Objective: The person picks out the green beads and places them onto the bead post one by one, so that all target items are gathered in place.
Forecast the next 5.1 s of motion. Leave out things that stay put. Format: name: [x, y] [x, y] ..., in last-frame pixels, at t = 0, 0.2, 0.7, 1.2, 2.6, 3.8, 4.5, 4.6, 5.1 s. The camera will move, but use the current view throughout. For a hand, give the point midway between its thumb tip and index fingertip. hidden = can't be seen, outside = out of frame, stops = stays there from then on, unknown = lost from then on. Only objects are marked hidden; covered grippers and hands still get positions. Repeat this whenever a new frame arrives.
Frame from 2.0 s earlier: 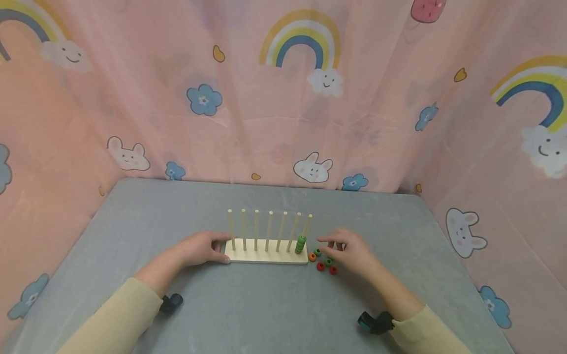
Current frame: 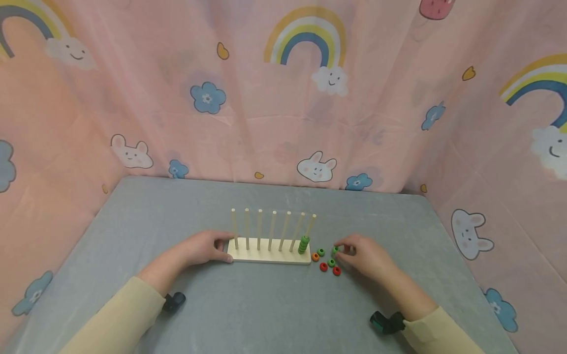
green bead: [335, 252] [334, 246] [331, 230] [324, 216] [311, 221] [306, 236] stops
right hand: [342, 251] [342, 247] [338, 231] [332, 218] [319, 222] [318, 237] [342, 257] [343, 258] [339, 262]

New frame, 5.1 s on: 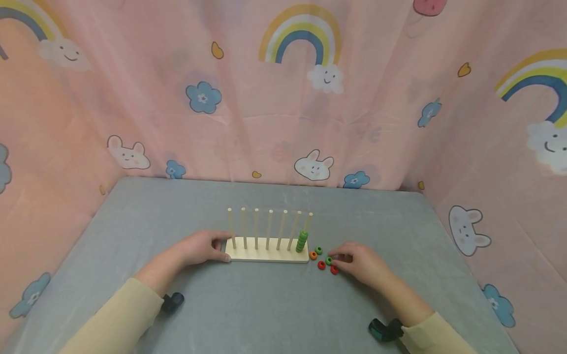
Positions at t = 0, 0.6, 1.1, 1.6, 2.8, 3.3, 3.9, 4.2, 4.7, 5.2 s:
green bead: [329, 261] [329, 260] [329, 251] [324, 231] [310, 214] [309, 216] [305, 230] stops
right hand: [337, 260] [335, 260] [337, 252] [331, 232] [319, 215] [318, 217] [314, 230] [313, 231] [319, 231] [334, 238]

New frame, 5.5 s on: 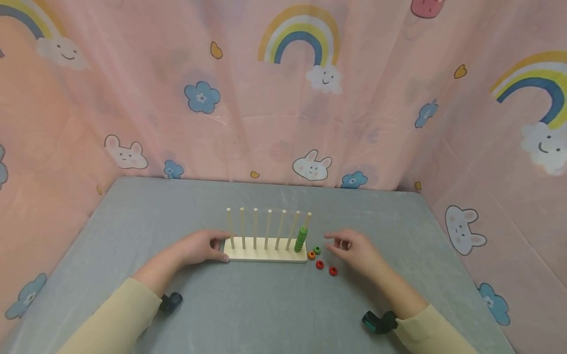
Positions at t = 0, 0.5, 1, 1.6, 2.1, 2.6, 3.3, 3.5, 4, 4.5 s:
green bead: [316, 250] [316, 250] [316, 250] [317, 247] [320, 234] [320, 217] [313, 212] [310, 213] [307, 220] hidden
right hand: [332, 242] [325, 249] [323, 251] [324, 247] [326, 236] [327, 219] [320, 214] [317, 214] [313, 223] unknown

